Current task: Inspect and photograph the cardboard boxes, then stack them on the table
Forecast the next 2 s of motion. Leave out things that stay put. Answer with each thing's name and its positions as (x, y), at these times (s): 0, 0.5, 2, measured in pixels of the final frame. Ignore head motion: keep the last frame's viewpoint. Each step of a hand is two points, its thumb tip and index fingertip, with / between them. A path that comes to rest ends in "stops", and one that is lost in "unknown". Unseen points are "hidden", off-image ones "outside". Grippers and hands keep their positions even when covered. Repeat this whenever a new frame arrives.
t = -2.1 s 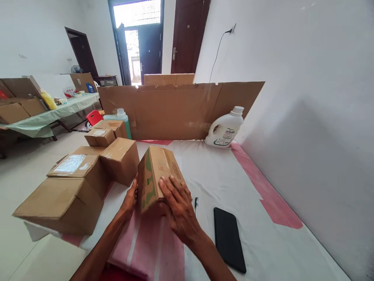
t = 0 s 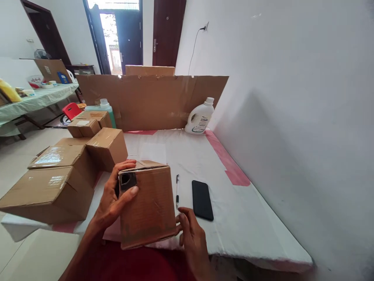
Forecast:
left hand: (138, 185)/(137, 167) (144, 195)/(140, 171) (145, 193)/(141, 171)
right hand: (181, 212)/(175, 212) (181, 193)/(183, 198) (183, 195)/(182, 201)

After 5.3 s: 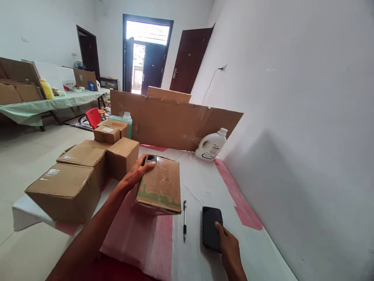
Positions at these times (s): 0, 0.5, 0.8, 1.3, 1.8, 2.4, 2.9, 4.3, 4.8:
cardboard box with green print: (160, 186) (153, 183) (155, 186) (153, 192) (187, 161) (227, 155) (219, 155) stops
taped cardboard box with black corner mark: (123, 157) (123, 157) (123, 157) (123, 157) (123, 157) (123, 157) (123, 157) (150, 180) (158, 174)
left hand: (155, 162)/(154, 163) (147, 160)/(152, 163) unknown
right hand: (216, 217)/(213, 227) (217, 225)/(221, 232) (159, 213)/(161, 198) (183, 199)/(177, 186) (206, 166)/(200, 165) (243, 156)/(234, 159) (217, 153)/(213, 157) (165, 182)/(155, 183) (173, 182)/(169, 178)

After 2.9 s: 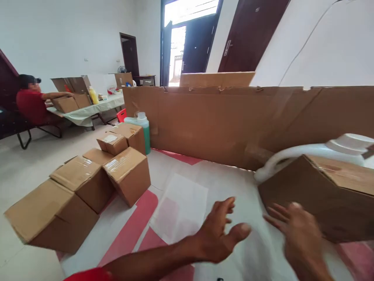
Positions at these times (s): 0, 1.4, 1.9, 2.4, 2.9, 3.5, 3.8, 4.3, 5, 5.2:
taped cardboard box with black corner mark: (129, 176) (144, 223) (150, 224) (139, 207) outside outside outside outside outside outside
left hand: (263, 218)/(244, 191) outside/(122, 225) (113, 228)/(126, 192) (121, 190)/(124, 172) (141, 266)/(132, 241) outside/(125, 258) outside/(127, 256) outside/(127, 256) outside/(127, 244) outside/(127, 246)
right hand: (308, 199)/(291, 199) (164, 240)/(155, 226) (166, 265)/(170, 236) (131, 236)/(159, 202) outside/(143, 277) outside outside outside outside outside

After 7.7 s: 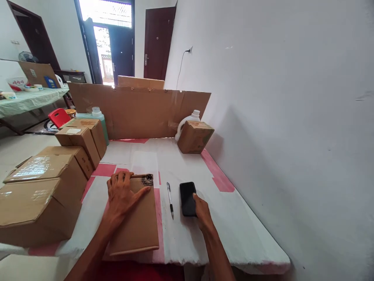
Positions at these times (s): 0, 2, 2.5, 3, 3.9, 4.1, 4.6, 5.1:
taped cardboard box with black corner mark: (134, 215) (212, 142) (209, 137) (202, 148) stops
plain cardboard box with black corner mark: (36, 212) (36, 212) (36, 212) (36, 212) (117, 188) (128, 179) (142, 183) (149, 193)
left hand: (147, 185)/(133, 176) (206, 158)/(195, 147) (210, 157)/(198, 147) (148, 201)/(141, 180) (109, 241)/(99, 214) (123, 216)/(114, 194) (138, 191)/(120, 166) (141, 180)/(138, 165)
right hand: (194, 191)/(192, 201) (224, 148)/(216, 147) unknown

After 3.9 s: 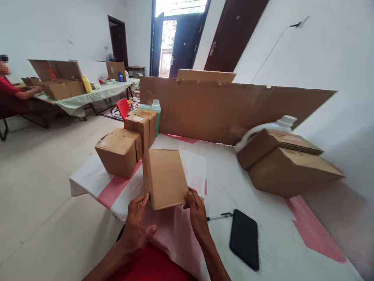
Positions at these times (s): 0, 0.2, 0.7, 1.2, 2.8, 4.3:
black and clear pen: (220, 216) (220, 216) (220, 216) (220, 216) hidden (223, 200)
plain cardboard box with black corner mark: (165, 179) (177, 175) (194, 185) (201, 199) (195, 211) (197, 215)
left hand: (153, 223)/(148, 195) (168, 208)/(163, 184) (191, 192)/(179, 161) (197, 183)/(195, 165) (189, 193)/(186, 173) (192, 197)/(188, 176)
right hand: (188, 191)/(181, 188) (204, 191)/(192, 187) (218, 196)/(205, 190) (215, 207)/(213, 216) (212, 206)/(217, 220) (221, 212)/(221, 215)

